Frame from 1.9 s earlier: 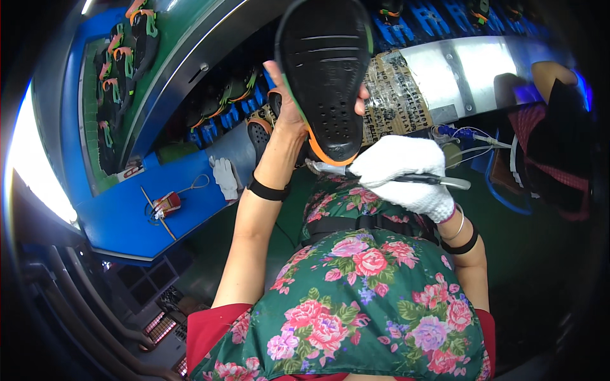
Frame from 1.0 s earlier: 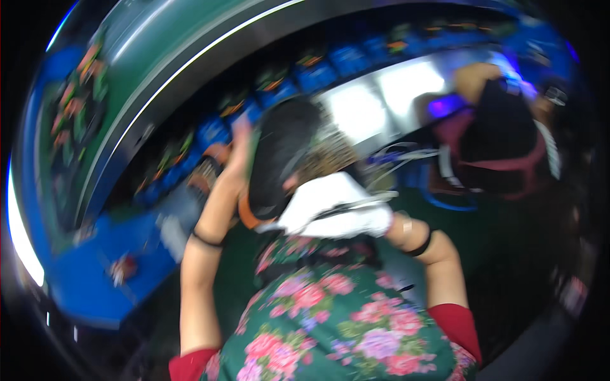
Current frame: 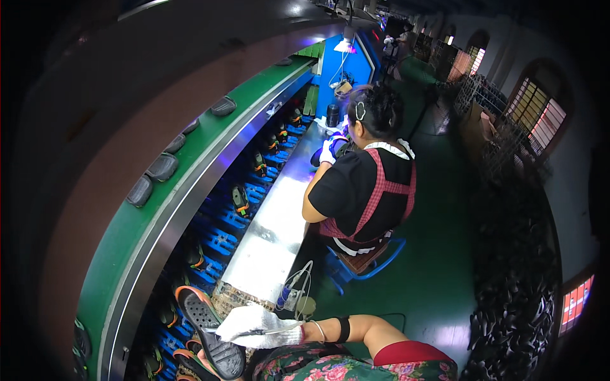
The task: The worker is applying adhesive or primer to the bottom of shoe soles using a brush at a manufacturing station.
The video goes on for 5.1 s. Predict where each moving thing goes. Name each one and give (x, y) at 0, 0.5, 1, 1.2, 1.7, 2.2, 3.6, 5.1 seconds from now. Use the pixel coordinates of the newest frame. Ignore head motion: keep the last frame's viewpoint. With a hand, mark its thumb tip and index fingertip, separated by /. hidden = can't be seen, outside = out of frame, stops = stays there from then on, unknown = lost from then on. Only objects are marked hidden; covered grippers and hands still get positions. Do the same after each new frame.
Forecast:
glue brush with feed tube: (243, 332) (229, 319) (203, 330) (198, 333) (207, 329) (211, 342) (233, 361) (245, 304)
black clog with orange and green trim: (210, 331) (207, 323) (207, 329) (193, 324) (173, 325) (166, 318) (183, 317) (94, 301)
left hand: (202, 339)/(212, 324) (202, 335)/(221, 315) (206, 338)/(227, 318) (198, 340)/(218, 321) (176, 333)/(199, 307) (167, 331)/(191, 301) (171, 326)/(203, 301) (89, 308)/(104, 277)
right hand: (236, 342)/(227, 338) (233, 326)/(220, 322) (222, 339)/(201, 335) (215, 343)/(198, 340) (213, 339)/(201, 336) (223, 352)/(211, 351) (247, 369)/(236, 369) (245, 308)/(238, 303)

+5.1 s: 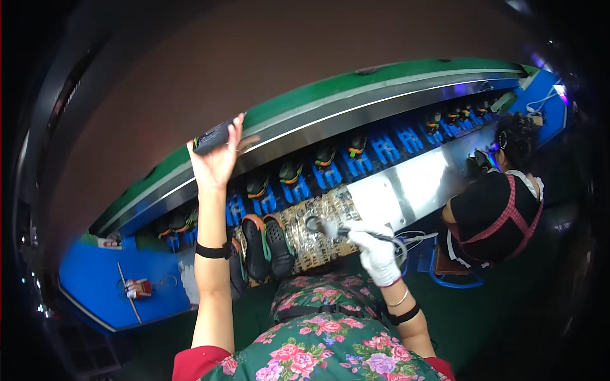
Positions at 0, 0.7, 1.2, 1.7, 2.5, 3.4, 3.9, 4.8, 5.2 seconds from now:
glue brush with feed tube: (360, 233) (353, 239) (368, 243) (379, 230) (357, 233) (356, 223) (341, 216) (329, 235) (330, 236)
black clog with orange and green trim: (213, 138) (223, 111) stops
black clog with orange and green trim: hidden (311, 73) (300, 72) (257, 209) (320, 248) (331, 230) (320, 232) (306, 219) (303, 213)
left hand: (187, 138)/(230, 118) (224, 112)/(258, 100) (282, 88)/(280, 80) (222, 167)/(235, 166) (305, 226)/(325, 224) (285, 215)/(327, 204) (276, 224)/(320, 211) (282, 223)/(302, 211) (273, 208)/(310, 201)
right hand: (357, 237)/(355, 228) (345, 240)/(344, 230) (358, 242)/(357, 234) (381, 237)/(375, 227) (353, 237)/(347, 220) (354, 234)/(351, 215) (339, 239)/(332, 221) (330, 249)/(323, 237) (332, 247)/(325, 234)

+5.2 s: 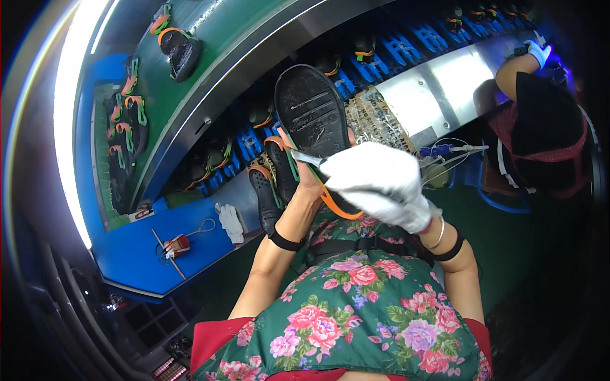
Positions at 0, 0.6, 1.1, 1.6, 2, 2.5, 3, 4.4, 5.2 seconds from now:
glue brush with feed tube: (338, 173) (340, 181) (364, 177) (366, 187) (374, 182) (371, 189) (392, 173) (413, 158) (415, 132)
black clog with orange and green trim: (316, 135) (305, 120) (297, 120) (293, 112) (301, 106) (314, 100) (326, 98) (365, 142) (374, 132)
left hand: (280, 136)/(324, 119) (256, 130)/(332, 116) (244, 128)/(317, 102) (238, 128)/(317, 102) (242, 121)/(327, 103) (249, 112)/(337, 90) (261, 102)/(349, 83) (349, 136)/(369, 138) (332, 138)/(381, 133)
right hand: (345, 186)/(329, 174) (343, 199)/(328, 191) (357, 191)/(354, 186) (359, 196)/(357, 190) (369, 192)/(367, 187) (365, 203)/(362, 195) (388, 181)/(389, 177) (405, 165)/(400, 154) (411, 145)/(407, 131)

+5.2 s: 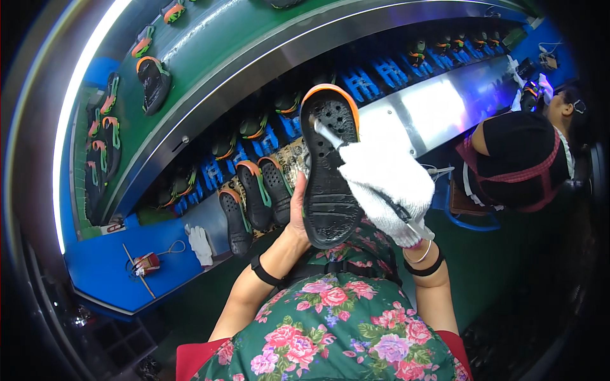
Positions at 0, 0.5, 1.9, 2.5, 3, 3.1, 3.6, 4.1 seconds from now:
glue brush with feed tube: (360, 170) (347, 163) (330, 207) (339, 217) (349, 225) (351, 208) (338, 225) (357, 208)
black clog with orange and green trim: (331, 167) (324, 169) (298, 128) (304, 130) (319, 138) (326, 141) (343, 141) (329, 134)
left hand: (290, 172)/(337, 169) (300, 174)/(339, 169) (270, 137)/(331, 117) (268, 135)/(338, 120) (277, 137)/(341, 130) (284, 136)/(343, 135) (300, 137)/(335, 134) (294, 136)/(342, 134)
right hand: (357, 182)/(351, 169) (345, 198)/(332, 176) (332, 219)/(326, 211) (342, 228)/(336, 225) (345, 237)/(343, 233) (347, 228)/(341, 222) (342, 238)/(334, 235) (351, 210)/(348, 203)

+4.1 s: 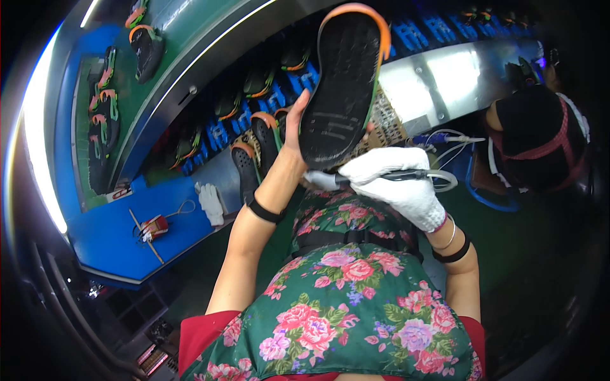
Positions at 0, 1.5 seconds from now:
glue brush with feed tube: (370, 177) (383, 131)
left hand: (299, 87)/(357, 87) (154, 33)/(177, 7)
right hand: (362, 179)/(359, 170) (385, 132)/(385, 122)

